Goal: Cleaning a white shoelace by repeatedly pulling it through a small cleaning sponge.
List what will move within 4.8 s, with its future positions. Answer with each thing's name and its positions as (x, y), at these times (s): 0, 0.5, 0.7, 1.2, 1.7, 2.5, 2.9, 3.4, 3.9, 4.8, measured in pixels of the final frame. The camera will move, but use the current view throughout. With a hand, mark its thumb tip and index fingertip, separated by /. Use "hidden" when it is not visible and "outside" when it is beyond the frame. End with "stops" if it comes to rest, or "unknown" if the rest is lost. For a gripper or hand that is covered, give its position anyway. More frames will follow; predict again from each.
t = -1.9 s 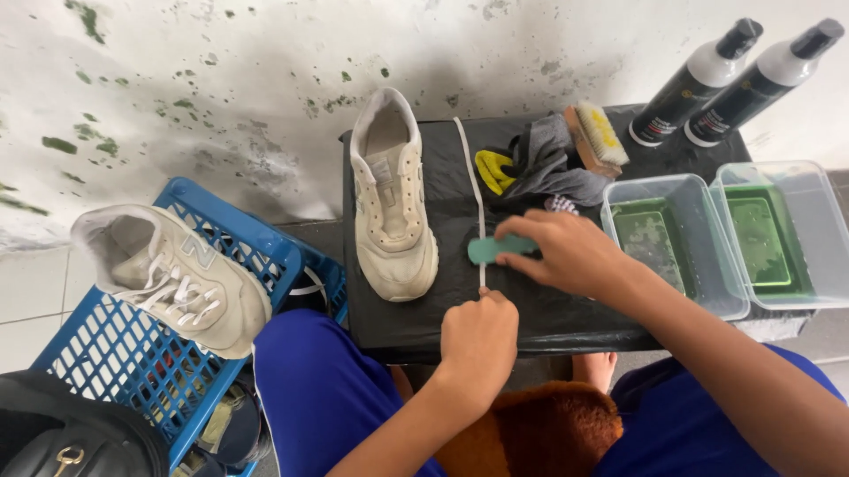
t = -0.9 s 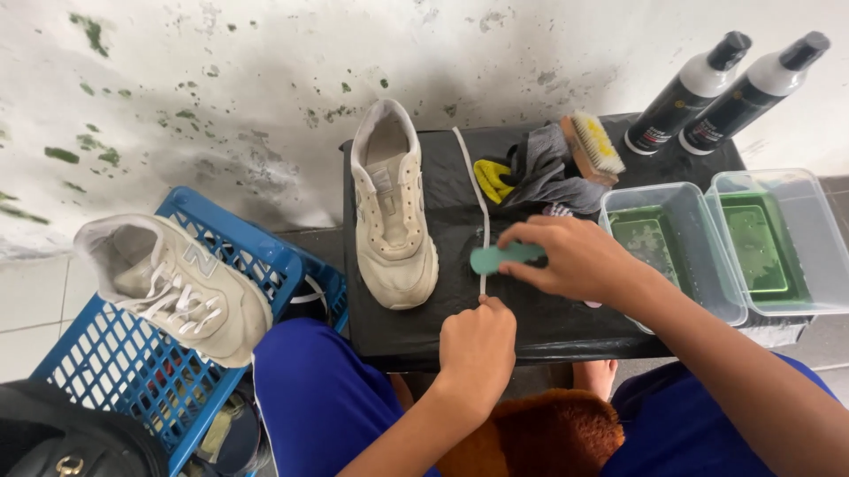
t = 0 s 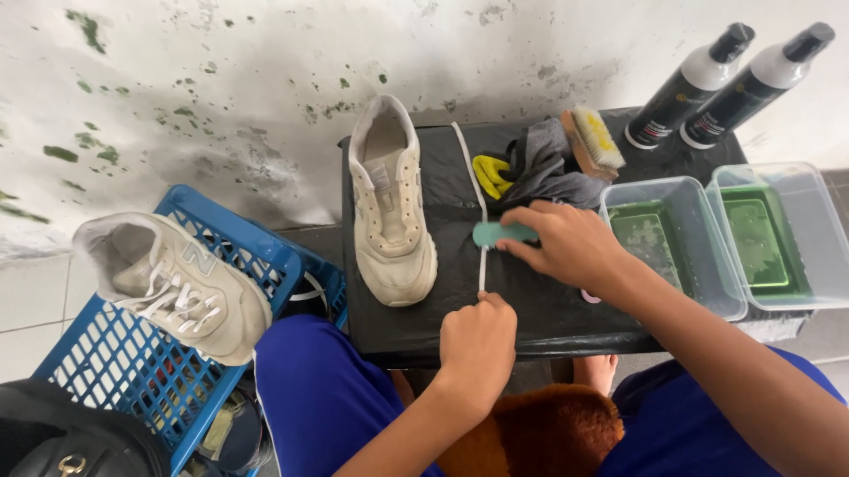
left hand: (487, 328)/(483, 293) (486, 331)/(484, 293) (487, 329)/(485, 293) (486, 331)/(484, 293) (487, 329)/(484, 295) (488, 331)/(484, 295) (489, 336)/(482, 294) (485, 339)/(482, 280) (506, 324)/(479, 279) (487, 337)/(481, 279)
right hand: (501, 246)/(504, 223) (501, 243)/(504, 217) (499, 239)/(504, 212) (496, 248)/(502, 226) (499, 254)/(502, 233) (505, 236)/(511, 211) (507, 243)/(511, 216) (502, 243)/(508, 219) (499, 247)/(506, 223) (502, 258)/(507, 240)

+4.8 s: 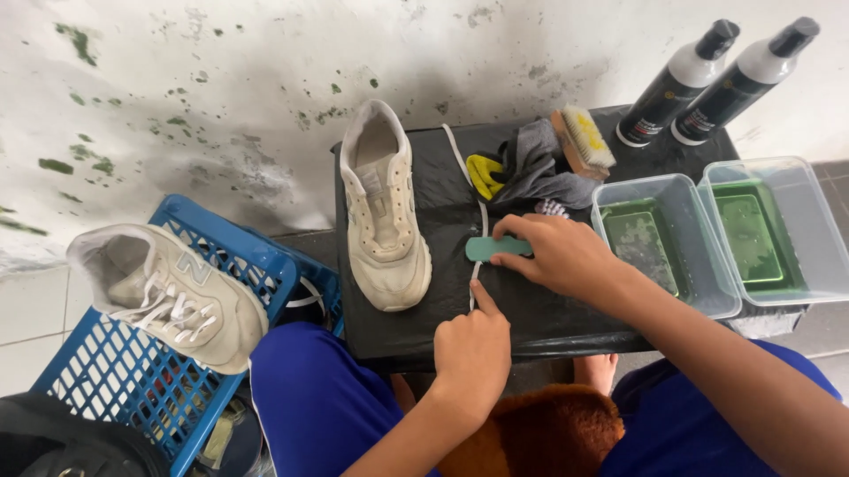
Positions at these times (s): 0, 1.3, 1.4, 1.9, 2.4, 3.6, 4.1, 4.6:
teal scrub brush: (499, 248) (493, 247) (498, 241) (496, 256) (496, 250) (505, 227) (499, 243) (495, 256)
left hand: (482, 339)/(475, 280) (500, 325)/(474, 280) stops
right hand: (494, 260)/(499, 241) (488, 259)/(494, 238) (492, 253)/(496, 229) (490, 268)/(495, 247) (489, 262)/(493, 241) (499, 242)/(505, 217) (494, 257)/(497, 235) (489, 267)/(493, 247)

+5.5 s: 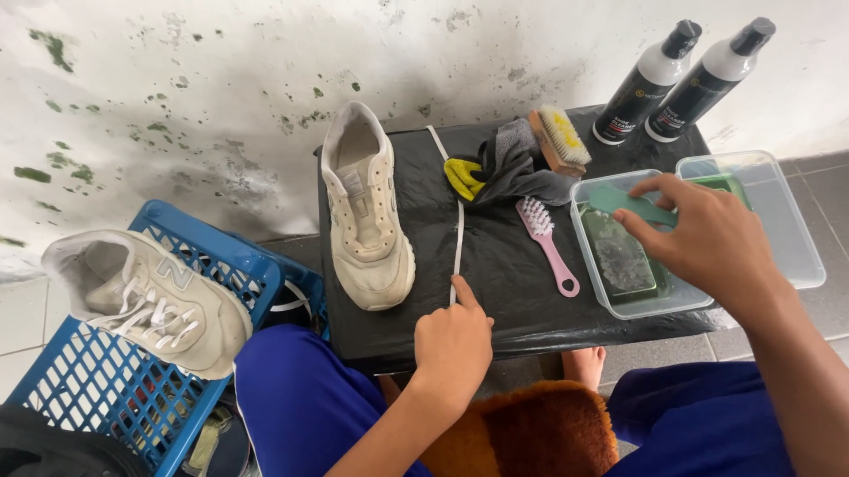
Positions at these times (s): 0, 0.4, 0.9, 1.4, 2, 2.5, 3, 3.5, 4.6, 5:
teal scrub brush: (631, 207) (633, 210) (483, 253) (475, 239) (474, 243) (476, 254) (477, 261) (481, 243) (482, 235) (480, 244)
left hand: (487, 319)/(455, 277) (488, 320)/(454, 278) (487, 320)/(453, 276) (487, 321)/(452, 277) (486, 320)/(452, 276) (487, 322)/(450, 276) (486, 322)/(451, 276) (487, 322)/(453, 278) (486, 320)/(451, 284) (456, 342)/(456, 291)
right hand: (617, 215)/(633, 197) (618, 221)/(635, 204) (482, 268)/(483, 245) (471, 255)/(474, 232) (470, 256)/(473, 236) (473, 268)/(474, 245) (472, 275)/(473, 254) (479, 256)/(480, 233) (478, 248)/(480, 227) (476, 258)/(478, 239)

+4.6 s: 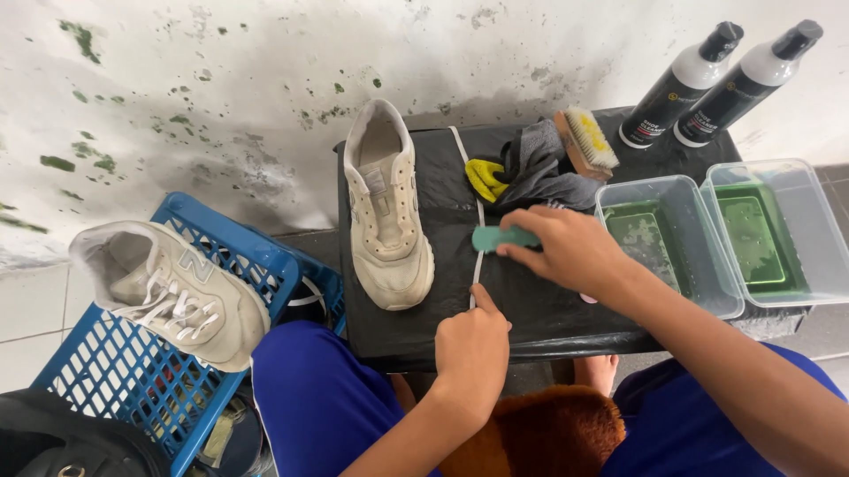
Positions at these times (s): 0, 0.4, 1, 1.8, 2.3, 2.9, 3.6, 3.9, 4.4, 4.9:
teal scrub brush: (505, 237) (504, 246) (502, 219) (502, 231) (501, 241) (502, 239) (504, 229) (507, 232) (499, 254) (505, 238)
white shoelace: (480, 213) (480, 216) (480, 235) (483, 215) stops
left hand: (506, 323)/(471, 285) (474, 343)/(475, 292) (479, 338)/(475, 303) (481, 338)/(475, 304) (485, 348)/(479, 288) (483, 340)/(479, 285) stops
right hand: (502, 251)/(503, 229) (500, 261)/(501, 241) (496, 232)/(503, 206) (498, 246)/(502, 222) (496, 255)/(500, 234) (496, 253)/(500, 232) (500, 241)/(503, 221) (503, 246)/(507, 223) (494, 270)/(495, 247) (500, 250)/(503, 231)

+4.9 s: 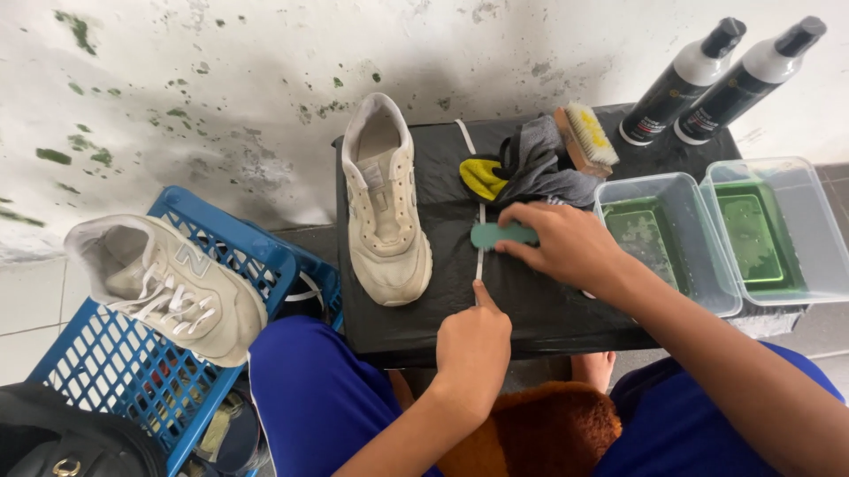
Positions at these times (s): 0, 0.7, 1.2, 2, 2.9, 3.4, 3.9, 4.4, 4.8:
teal scrub brush: (504, 235) (500, 250) (507, 225) (499, 251) (507, 232) (511, 229) (509, 228) (504, 253) (507, 226)
right hand: (499, 247)/(502, 227) (493, 262)/(498, 242) (502, 237)/(508, 215) (493, 264)/(497, 244) (503, 247)/(506, 224) (505, 240)/(511, 221) (502, 242)/(510, 221) (501, 266)/(504, 248) (501, 242)/(507, 219)

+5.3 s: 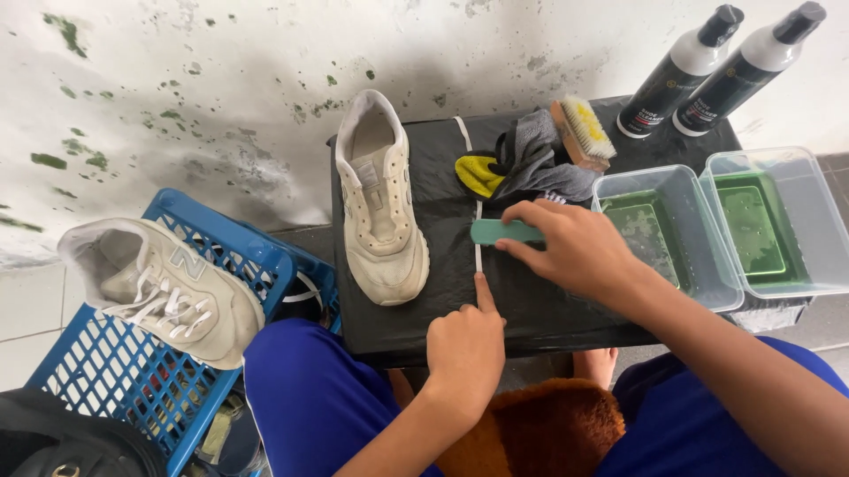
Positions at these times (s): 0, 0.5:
teal scrub brush: (505, 232) (656, 210)
left hand: (494, 323)/(480, 276) (466, 331)/(479, 277)
right hand: (501, 243)/(508, 219) (634, 219)/(655, 206)

